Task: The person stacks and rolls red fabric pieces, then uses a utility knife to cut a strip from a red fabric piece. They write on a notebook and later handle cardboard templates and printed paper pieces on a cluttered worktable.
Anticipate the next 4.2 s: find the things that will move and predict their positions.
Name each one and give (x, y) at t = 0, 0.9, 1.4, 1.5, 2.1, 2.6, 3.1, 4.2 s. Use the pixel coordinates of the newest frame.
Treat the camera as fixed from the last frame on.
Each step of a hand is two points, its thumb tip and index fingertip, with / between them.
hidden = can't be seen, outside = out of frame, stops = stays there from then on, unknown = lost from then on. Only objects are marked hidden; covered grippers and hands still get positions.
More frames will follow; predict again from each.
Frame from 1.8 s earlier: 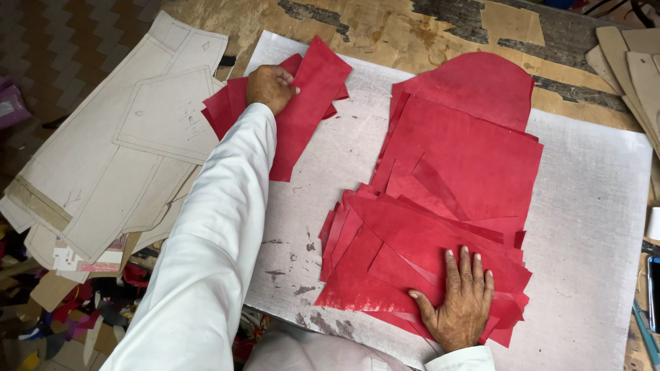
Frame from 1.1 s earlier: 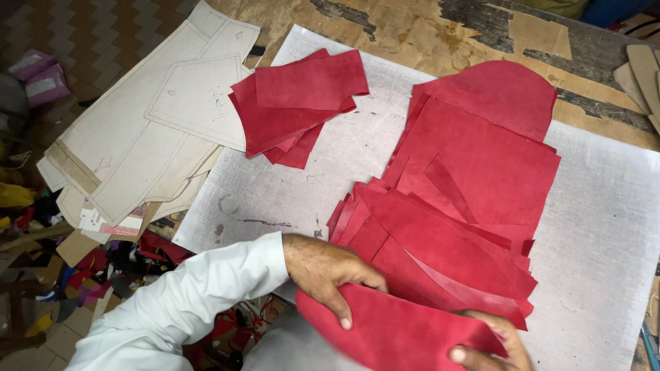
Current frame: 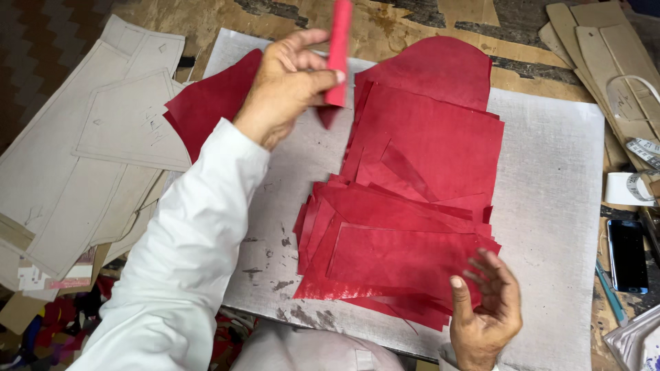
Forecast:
wide curved red fabric panel: (211, 103) (211, 103) (211, 103) (211, 99) (322, 74) (411, 236) (409, 236) hidden
rectangular red fabric panel: (337, 57) (405, 233) (392, 223) (392, 223) (392, 223) hidden hidden hidden
bunch of small red fabric pieces: (234, 146) (234, 146) (234, 146) (234, 146) (234, 146) (234, 146) (257, 114) (420, 232)
left hand: (337, 80)/(327, 34) (360, 235)/(353, 209) (299, 125)/(282, 103) (297, 101)/(261, 68) (334, 101)/(341, 72) (348, 234)/(344, 214) (264, 129)/(228, 113) (441, 299)/(436, 231)
right hand: (455, 274)/(492, 254) (400, 285)/(429, 238) (399, 262)/(434, 218) (390, 258)/(426, 215) (468, 306)/(512, 246) (411, 298)/(435, 247) (413, 296)/(429, 251) (479, 341)/(424, 327)

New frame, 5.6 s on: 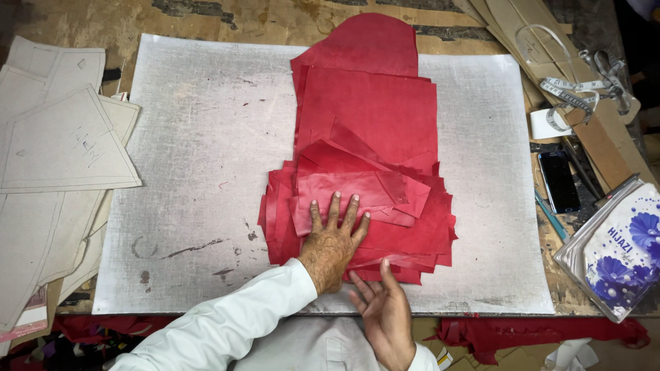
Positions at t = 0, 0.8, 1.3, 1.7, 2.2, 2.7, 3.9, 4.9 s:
large stack of red fabric pieces: (361, 155) (361, 155) (361, 155) (363, 150) (374, 145) (370, 147) (366, 115) (365, 44)
left hand: (333, 276)/(366, 212) (338, 270)/(367, 211) (336, 270)/(366, 209) (346, 244)/(369, 186) (341, 188)/(359, 143) (316, 210)/(298, 138) (350, 154)/(349, 130) (355, 51)/(339, 2)
right hand: (392, 262)/(375, 266) (422, 272)/(373, 260) (406, 266)/(361, 257) (388, 237)/(377, 237) (369, 209)/(374, 155) (370, 199)/(375, 154) (370, 157)/(369, 100) (373, 76)/(371, 25)

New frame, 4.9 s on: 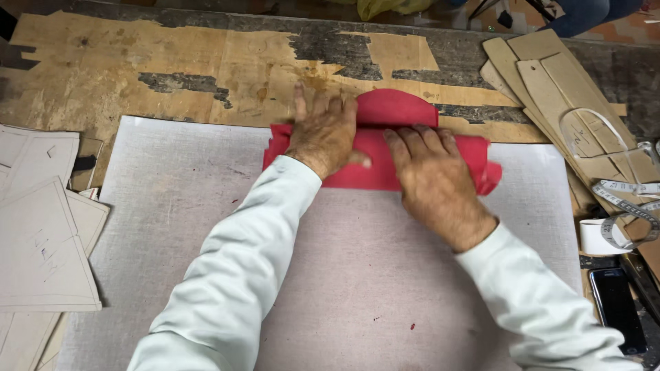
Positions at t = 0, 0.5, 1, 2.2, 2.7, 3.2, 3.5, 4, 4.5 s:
large stack of red fabric pieces: (378, 155) (364, 101) (298, 249) (235, 314) stops
left hand: (366, 162)/(348, 105) (370, 129)/(364, 126) (298, 300)/(290, 243) outside outside outside outside outside outside
right hand: (387, 194)/(387, 134) (376, 132)/(392, 81) (325, 358)/(333, 257) outside outside outside outside outside outside

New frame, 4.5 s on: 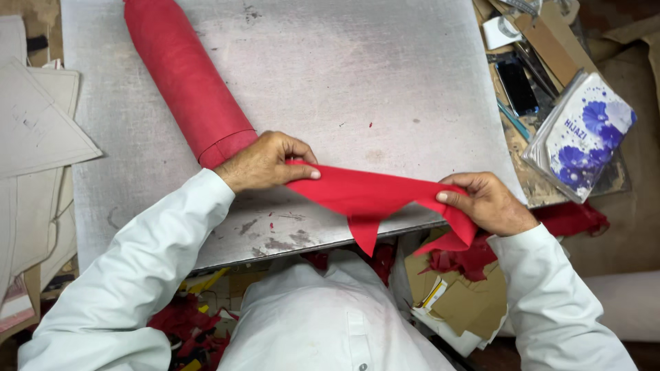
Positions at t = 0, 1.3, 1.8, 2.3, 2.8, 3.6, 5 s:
long red fabric scrap: (376, 196) (371, 168) (354, 175) (369, 182) (378, 177) (389, 180) (397, 172)
teal utility knife: (514, 121) (527, 110) (348, 146) (421, 159) (427, 147) (429, 95) (429, 95)
left hand: (319, 176)/(318, 174) (269, 200)/(278, 187) (267, 200)/(277, 182) (262, 204)/(272, 194) (365, 114)/(360, 96) (374, 188)/(367, 173) (381, 190)/(377, 171)
right hand: (437, 197)/(429, 197) (512, 119)/(511, 108) (355, 144)/(350, 140) (425, 164)/(423, 155) (427, 149)/(427, 134) (571, 153)/(598, 154) (567, 161)/(578, 166)

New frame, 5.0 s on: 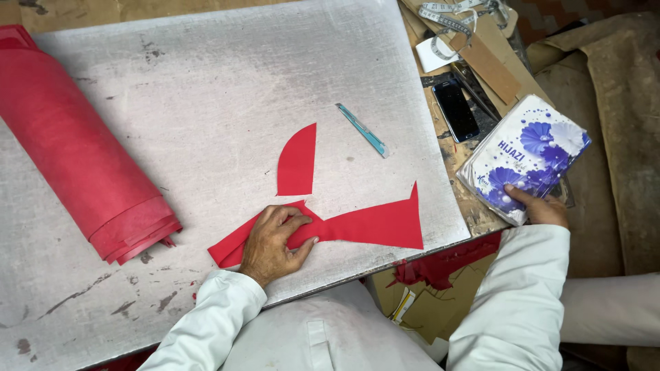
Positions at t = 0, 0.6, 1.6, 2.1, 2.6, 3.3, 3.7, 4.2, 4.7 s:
long red fabric scrap: (325, 227) (245, 240) stops
small curved red fabric cutout: (297, 162) (297, 162) (297, 162) (297, 162) (287, 168) (254, 244) (331, 256) (342, 233) (340, 232)
notebook with purple flower cover: (526, 160) (367, 166) (394, 160) (370, 169) (385, 171) (376, 173) stops
grey pen: hidden hidden hidden hidden hidden (483, 248) (376, 243) (393, 232) (383, 248)
left hand: (315, 240)/(309, 220) (330, 191)/(334, 162) (380, 177)/(361, 146) (308, 189)/(310, 173) (288, 176)/(274, 161) (261, 228)/(269, 215) (328, 238)/(326, 225) (333, 253)/(334, 232) (332, 247)/(333, 234)
right hand: (509, 184)/(521, 186) (399, 210)/(396, 195) (372, 251)/(383, 223) (413, 223)/(415, 216) (447, 215)/(454, 207) (447, 229)/(465, 219) (343, 253)/(348, 237) (355, 237)/(368, 218) (363, 233)/(346, 222)

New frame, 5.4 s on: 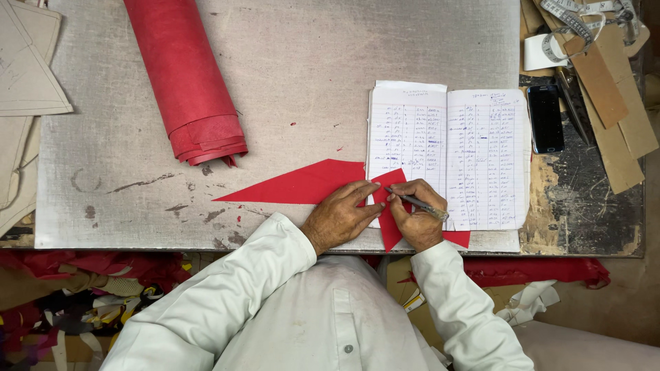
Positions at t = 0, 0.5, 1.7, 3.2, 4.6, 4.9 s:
small curved red fabric cutout: (390, 206) (390, 208) (403, 210) (374, 209) (360, 195) (368, 198)
grey pen: (418, 203) (418, 215) (419, 232) (418, 197) (388, 190) (404, 191)
left hand: (377, 216)/(380, 206) (376, 215)/(379, 207) (373, 218)/(379, 209) (361, 215)/(368, 173) (361, 224)/(360, 199) (363, 223)/(366, 194)
right hand: (394, 195)/(396, 192) (395, 206)/(396, 205) (401, 213)/(404, 214) (412, 183)/(411, 175) (376, 176)/(379, 175) (390, 175)/(393, 175)

